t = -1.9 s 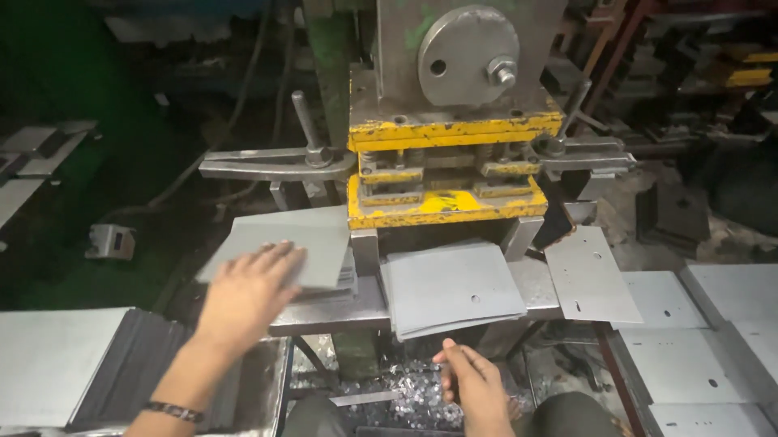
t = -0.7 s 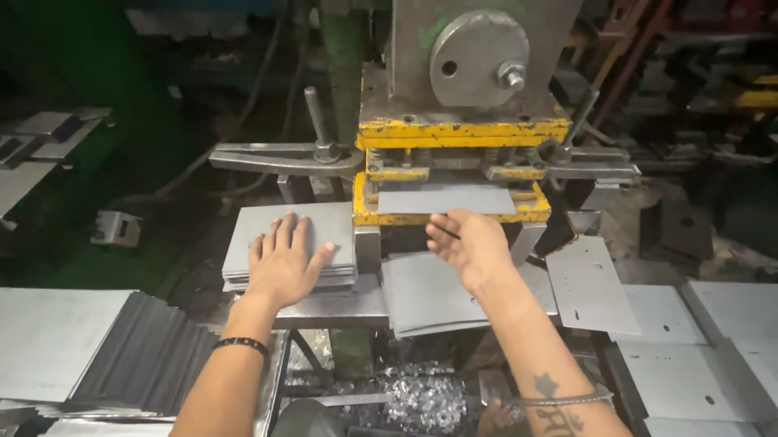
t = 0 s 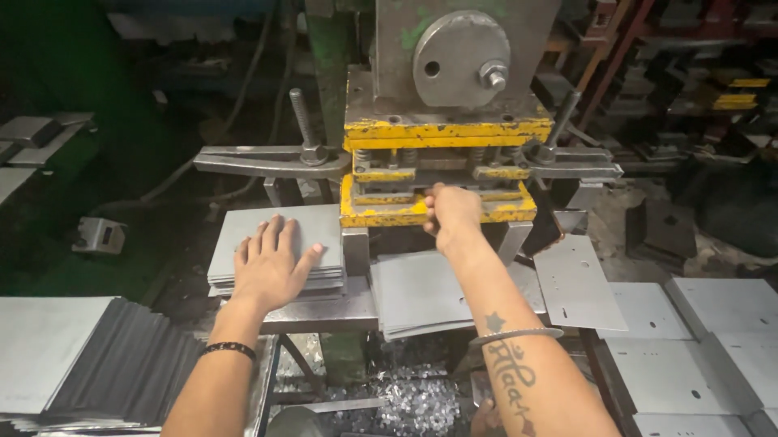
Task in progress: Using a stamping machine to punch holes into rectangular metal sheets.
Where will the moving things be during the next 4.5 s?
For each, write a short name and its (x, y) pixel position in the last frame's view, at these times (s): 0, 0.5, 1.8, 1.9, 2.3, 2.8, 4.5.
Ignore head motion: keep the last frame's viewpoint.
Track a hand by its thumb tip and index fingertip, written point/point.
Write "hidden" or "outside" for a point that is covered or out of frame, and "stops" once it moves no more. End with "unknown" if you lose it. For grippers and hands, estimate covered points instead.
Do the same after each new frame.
grey rectangular metal sheet: (435, 194) (433, 193) (433, 203) (437, 214) (438, 286) stops
grey rectangular metal sheet: (277, 243) (277, 243) (277, 243) (277, 243) (277, 243) (260, 259) (236, 255)
left hand: (317, 249)/(287, 219) (314, 248)/(286, 219) (317, 249)/(286, 218) (317, 249)/(287, 218) (320, 252)/(286, 220) (254, 276)/(280, 236) (228, 298)/(241, 258)
right hand: (434, 187)/(428, 192) (441, 185)/(428, 193) (441, 217)/(434, 221) (446, 244)/(438, 251) (450, 321)/(444, 341) (454, 359)/(444, 380) outside/(436, 431)

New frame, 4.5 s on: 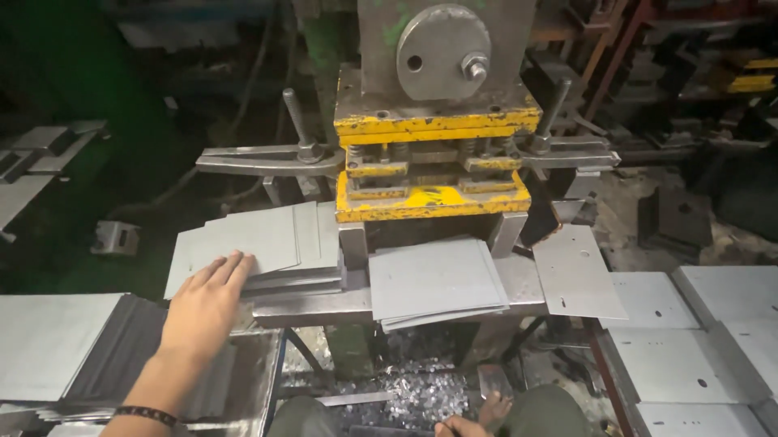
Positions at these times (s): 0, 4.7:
grey rectangular metal sheet: (236, 251) (260, 239)
left hand: (229, 293)/(241, 254) (170, 289)/(181, 285)

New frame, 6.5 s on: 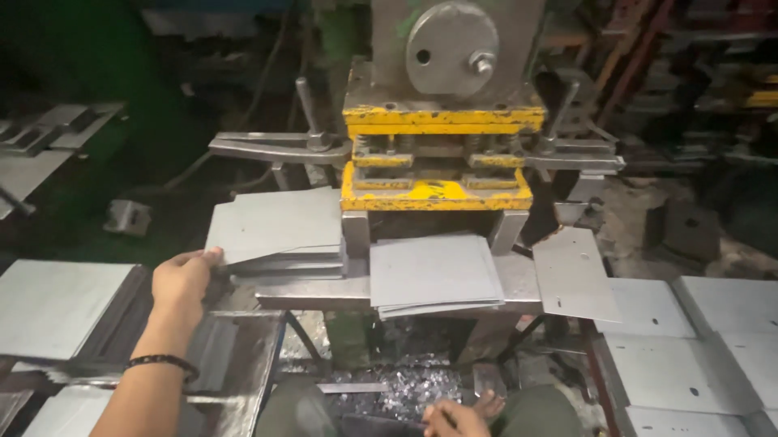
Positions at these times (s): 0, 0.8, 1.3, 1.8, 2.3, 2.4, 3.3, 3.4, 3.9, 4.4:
grey rectangular metal sheet: hidden hidden (251, 186) (305, 217) (333, 212) (338, 212) (378, 222) (374, 219) (361, 220) (367, 226)
grey rectangular metal sheet: (275, 227) (282, 229) (251, 186) (305, 217) (333, 212) (338, 212) (378, 222) (374, 219) (361, 220) (367, 226)
left hand: (216, 252)/(209, 257) (350, 274)/(335, 232) (213, 147)/(218, 145) (221, 200)/(243, 195) (253, 196)/(266, 194) (260, 196)/(273, 193) (326, 230)/(320, 209) (325, 228)/(316, 209) (301, 228)/(293, 217) (304, 213)/(316, 217)

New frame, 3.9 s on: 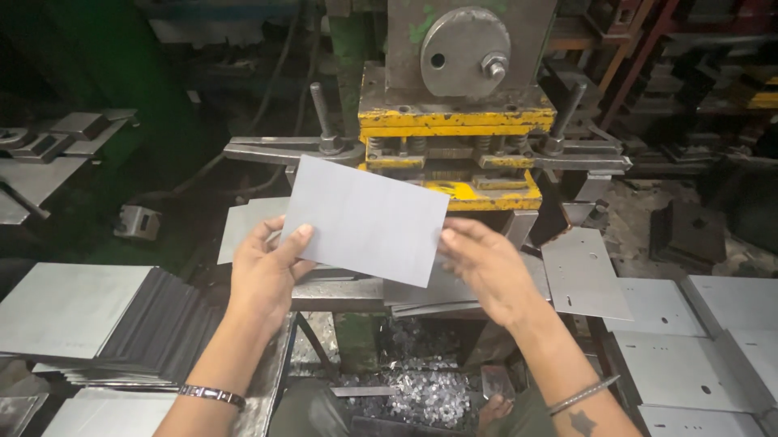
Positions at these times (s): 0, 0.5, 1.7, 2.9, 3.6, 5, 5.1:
grey rectangular metal sheet: (365, 221) (370, 227) (365, 226) (359, 234) (349, 234) (387, 228) (393, 231)
grey rectangular metal sheet: (365, 221) (370, 227) (365, 226) (359, 234) (349, 234) (359, 247) (363, 249)
left hand: (306, 230)/(298, 219) (309, 214)/(320, 219) (309, 253)/(314, 237) (322, 246)/(327, 211) (314, 242)/(322, 209) (369, 252)/(363, 247) (369, 251)/(365, 246)
right hand: (450, 234)/(443, 224) (436, 253)/(430, 253) (463, 225)/(462, 216) (448, 219)/(447, 208) (445, 227)/(446, 216) (423, 237)/(431, 225) (423, 242)/(425, 238)

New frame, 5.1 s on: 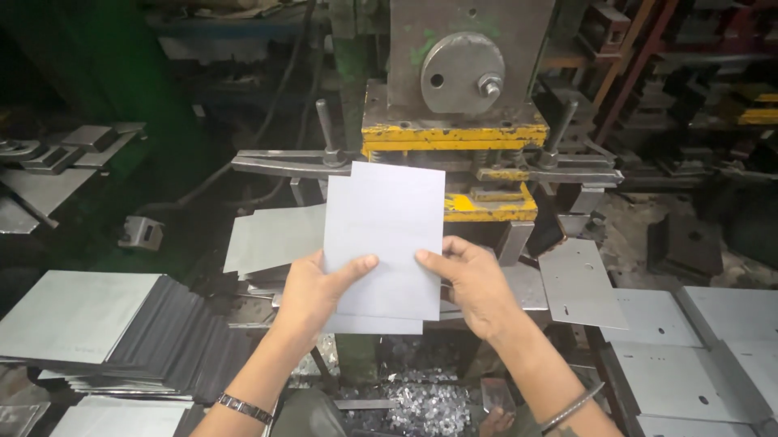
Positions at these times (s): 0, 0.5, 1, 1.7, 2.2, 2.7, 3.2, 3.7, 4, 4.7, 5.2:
grey rectangular metal sheet: (394, 240) (438, 230) (455, 240) (442, 196) (444, 192) (446, 194) (446, 195) (445, 189) (460, 267) (440, 277) (440, 277)
grey rectangular metal sheet: (365, 257) (270, 221) (300, 231) (298, 234) (298, 234) (298, 234) (298, 234) (298, 234) (298, 234) (335, 251) (450, 222)
left hand: (372, 259)/(367, 255) (252, 226)/(266, 225) (295, 237)/(309, 241) (343, 300)/(313, 232) (340, 303)/(312, 232) (339, 303)/(313, 233) (340, 302)/(314, 234) (341, 302)/(316, 234) (334, 281)/(319, 236) (323, 194)/(312, 211) (329, 242)/(305, 217)
right hand: (423, 251)/(425, 248) (465, 243)/(468, 242) (468, 259)/(472, 247) (440, 203)/(436, 203) (432, 192)/(428, 197) (441, 189)/(435, 195) (442, 191)/(436, 195) (446, 192)/(443, 197) (463, 301)/(460, 308) (419, 308)/(402, 304) (467, 249)/(460, 252)

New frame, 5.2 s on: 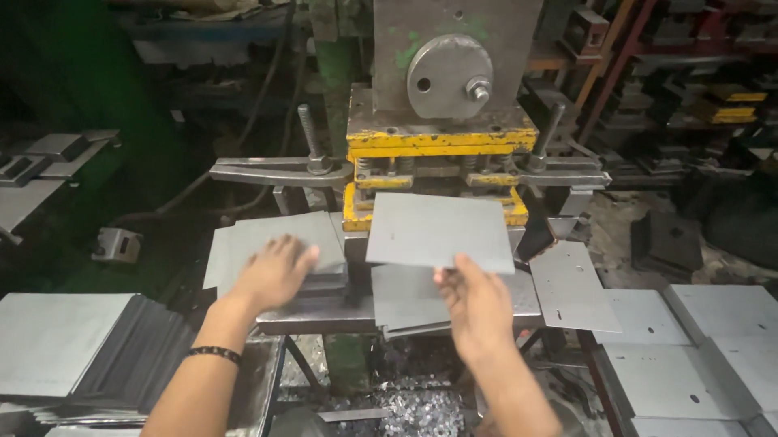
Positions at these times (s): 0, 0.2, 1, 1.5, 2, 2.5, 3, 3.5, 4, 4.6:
grey rectangular metal sheet: (440, 232) (430, 210) (433, 203) (434, 199) (435, 200) (435, 200) (434, 192) (450, 273) (434, 286) (445, 287)
grey rectangular metal sheet: (275, 250) (275, 250) (275, 250) (275, 250) (275, 250) (275, 250) (275, 250) (275, 250) (275, 257) (348, 296)
left hand: (316, 255)/(292, 229) (332, 295)/(290, 238) (329, 303)/(292, 238) (324, 302)/(289, 238) (324, 301)/(292, 236) (323, 297)/(292, 238) (323, 298)/(290, 239) (319, 288)/(289, 237) (285, 295)/(295, 253) (355, 248)/(328, 257)
right hand: (459, 259)/(452, 261) (452, 217)/(449, 220) (430, 197)/(426, 198) (433, 193)/(428, 197) (434, 194)/(429, 198) (437, 196)/(432, 197) (437, 190)/(434, 193) (456, 313)/(448, 317) (418, 315)/(439, 282) (401, 313)/(393, 325)

